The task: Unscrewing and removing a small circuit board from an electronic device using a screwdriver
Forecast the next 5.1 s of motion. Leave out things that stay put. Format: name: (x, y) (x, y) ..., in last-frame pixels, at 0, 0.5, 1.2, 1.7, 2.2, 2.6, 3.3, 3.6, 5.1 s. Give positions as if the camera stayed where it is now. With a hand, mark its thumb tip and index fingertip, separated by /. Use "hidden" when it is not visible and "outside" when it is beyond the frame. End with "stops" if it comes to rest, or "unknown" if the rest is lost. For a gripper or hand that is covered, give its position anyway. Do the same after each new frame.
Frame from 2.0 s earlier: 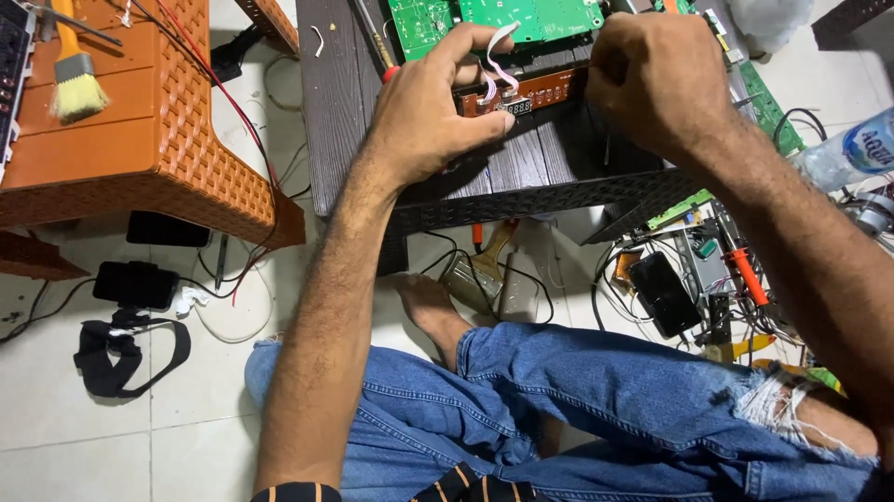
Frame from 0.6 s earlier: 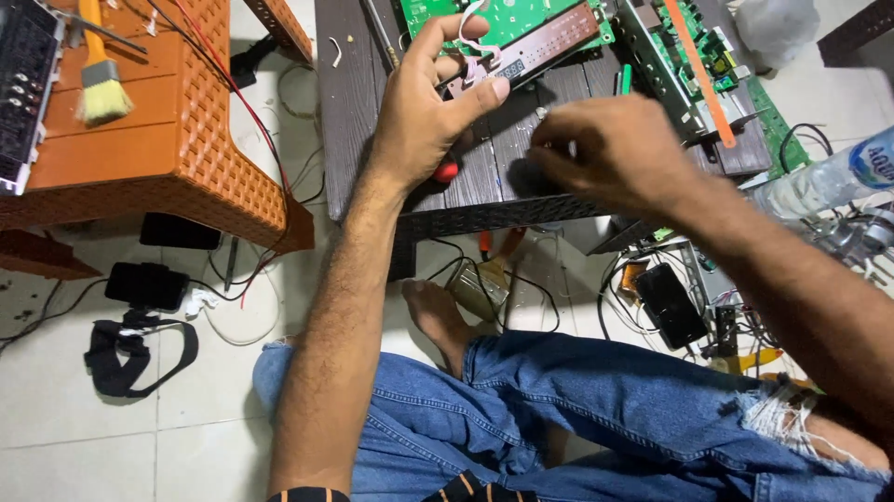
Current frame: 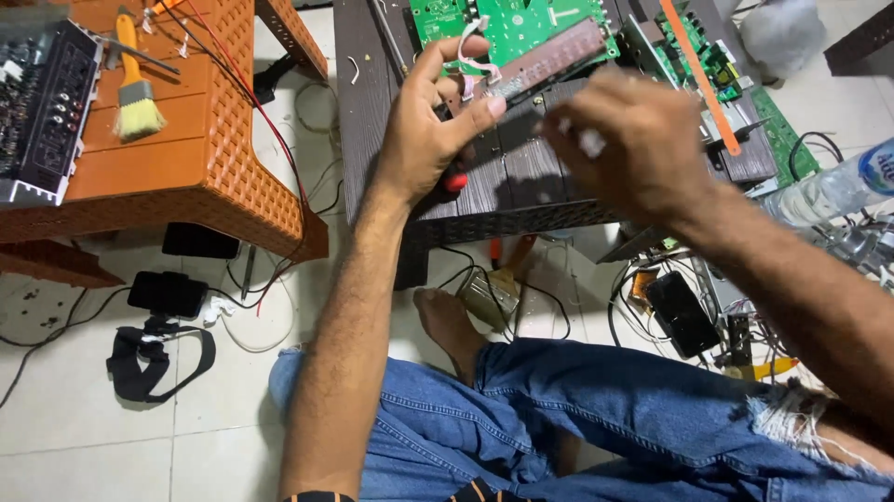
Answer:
narrow circuit board with ribbon cables: (538, 63) (534, 84) (640, 19) (612, 37) (580, 60) (585, 61) (592, 70) (590, 41) (509, 81)
black plastic front panel: (545, 82) (523, 110) (535, 84) (533, 87) (523, 93) (521, 96) (526, 91) (522, 90) (484, 119)
left hand: (499, 109)/(486, 44) (477, 88)/(491, 40) (437, 76)/(468, 17) (441, 78)/(471, 23) (443, 77)/(471, 25) (444, 83)/(475, 30) (448, 82)/(473, 27) (442, 78)/(470, 25) (414, 65)/(478, 33)
right hand: (544, 117)/(559, 119) (569, 79)/(565, 67) outside/(660, 14) (632, 42)/(638, 29) (596, 88)/outside (598, 86)/outside (605, 79)/outside (585, 104)/outside (536, 102)/(519, 72)

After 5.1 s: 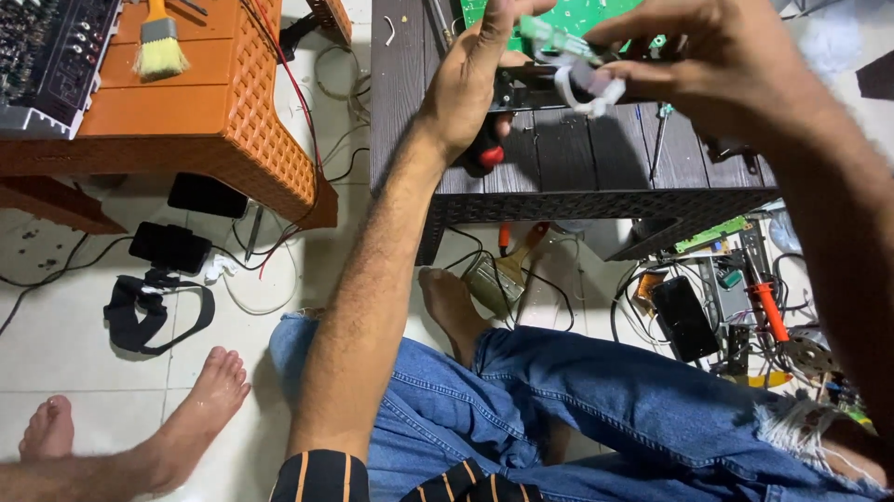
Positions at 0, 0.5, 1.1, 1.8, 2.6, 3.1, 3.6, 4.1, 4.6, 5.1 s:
narrow circuit board with ribbon cables: (576, 52) (601, 34) (584, 77) (582, 78) (587, 82) (586, 79) (596, 77) (601, 60) (608, 46) (603, 50)
black plastic front panel: (548, 88) (582, 95) (578, 101) (574, 101) (575, 105) (589, 100) (606, 98) (602, 83) (602, 67) (599, 71)
left hand: (488, 18)/outside (495, 10)/(553, 4) (501, 6)/(555, 3) (492, 10)/(549, 0) (505, 17)/(548, 3) (500, 16)/outside (525, 27)/outside (523, 62)/(547, 1) (514, 47)/(543, 31) (510, 46)/(540, 31)
right hand: (602, 77)/(588, 42) (643, 65)/(620, 45) (595, 105)/(591, 66) (592, 106)/(594, 69) (596, 103)/(588, 68) (682, 55)/(663, 43) (677, 74)/(665, 60) (692, 63)/(667, 38) (684, 77)/(677, 60) (680, 80)/(658, 28)

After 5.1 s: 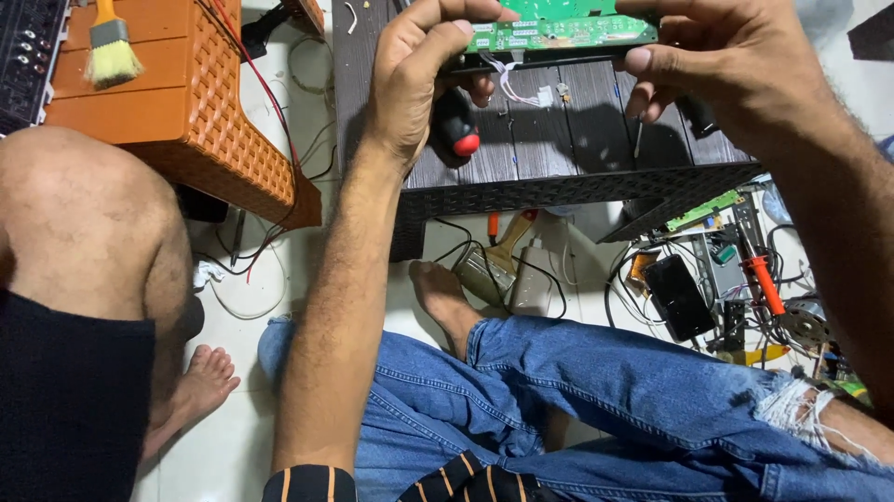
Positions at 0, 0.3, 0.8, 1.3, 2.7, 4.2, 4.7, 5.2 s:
narrow circuit board with ribbon cables: (562, 33) (551, 35) (546, 42) (554, 32) (563, 28) (556, 33) (553, 36) (557, 41)
left hand: (462, 35)/(492, 17) (447, 36)/(487, 15) (449, 41)/(492, 19) (474, 66)/(486, 4) (489, 76)/(488, 11) stops
right hand: (644, 60)/(618, 6) (648, 46)/(618, 11) (644, 58)/(612, 17) (651, 55)/(617, 18) (656, 35)/(631, 8) (648, 40)/(630, 17) (644, 49)/(631, 23) (640, 64)/(632, 25)

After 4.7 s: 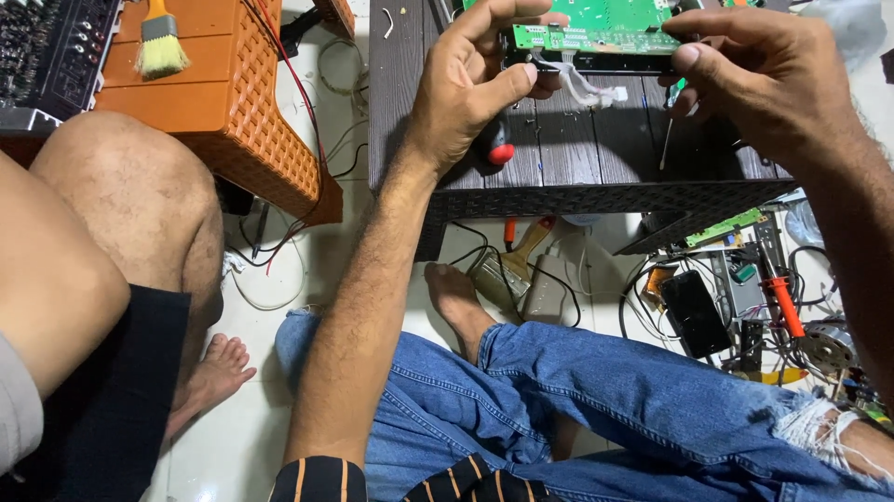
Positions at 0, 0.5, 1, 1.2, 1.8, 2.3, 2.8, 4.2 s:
left hand: (531, 79)/(538, 9) (533, 82)/(541, 25) (532, 83)/(537, 17) (531, 83)/(542, 20) (520, 52)/(540, 13) (520, 55)/(542, 21) (522, 46)/(548, 25) (507, 44)/(535, 27)
right hand: (687, 55)/(675, 28) (683, 70)/(676, 31) (697, 57)/(684, 18) (698, 55)/(687, 16) (695, 52)/(685, 14) (693, 48)/(690, 14) (694, 56)/(681, 36) (683, 80)/(679, 53)

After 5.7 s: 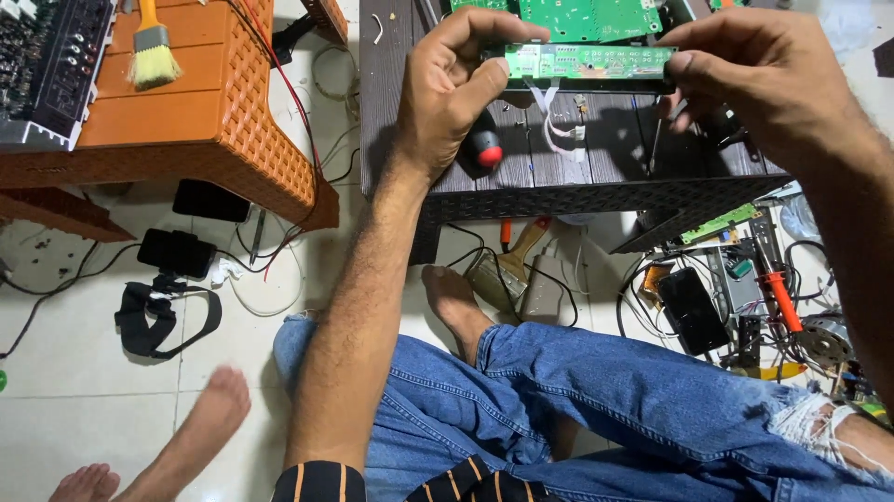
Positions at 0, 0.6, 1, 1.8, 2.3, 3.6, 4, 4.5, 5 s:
narrow circuit board with ribbon cables: (587, 63) (593, 39) (598, 53) (593, 72) (587, 74) (582, 84) (583, 85) (581, 82) (591, 87)
black plastic front panel: (587, 86) (592, 65) (597, 77) (598, 51) (593, 54) (586, 63) (587, 65) (584, 64) (591, 68)
left hand: (509, 73)/(520, 36) (507, 60)/(515, 21) (517, 70)/(523, 29) (513, 88)/(516, 47) (507, 82)/(512, 44) (509, 89)/(517, 49) (508, 91)/(519, 52) (511, 87)/(519, 47) (519, 108)/(526, 45)
right hand: (687, 58)/(666, 46) (695, 34)/(692, 9) (695, 54)/(690, 17) (652, 112)/(677, 50) (649, 114)/(666, 64) (654, 120)/(674, 75) (655, 123)/(679, 79) (659, 122)/(673, 74) (664, 125)/(679, 77)

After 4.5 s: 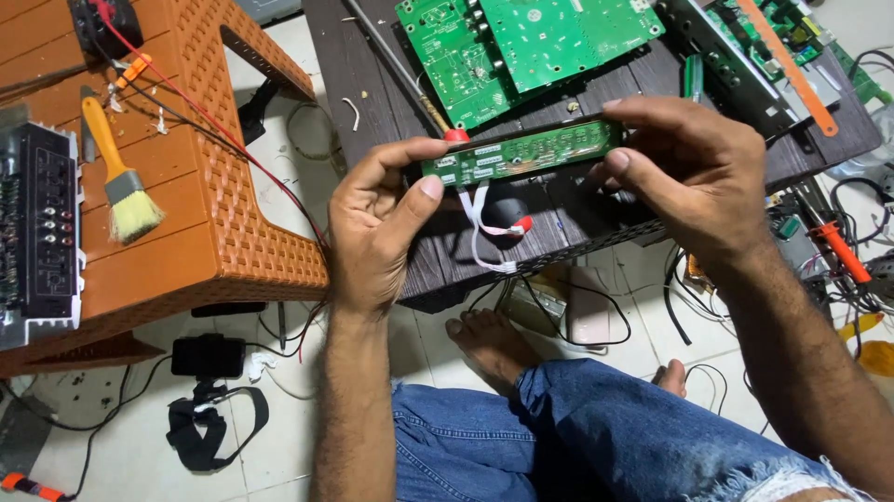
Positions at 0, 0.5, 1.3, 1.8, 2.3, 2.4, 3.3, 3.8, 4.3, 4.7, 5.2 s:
left hand: (438, 193)/(436, 147) (454, 209)/(441, 150) (457, 214)/(444, 158) (459, 214)/(447, 172) (455, 215)/(444, 170) (456, 215)/(445, 166) (449, 203)/(447, 161) (446, 203)/(445, 165) (451, 201)/(446, 162) stops
right hand: (617, 163)/(619, 112) (624, 161)/(628, 109) (627, 161)/(628, 109) (630, 161)/(634, 110) (623, 160)/(632, 112) (622, 160)/(629, 114) (620, 160)/(626, 111) (619, 162)/(617, 114) (622, 162)/(622, 111) (620, 152)/(623, 111) (627, 146)/(634, 90)

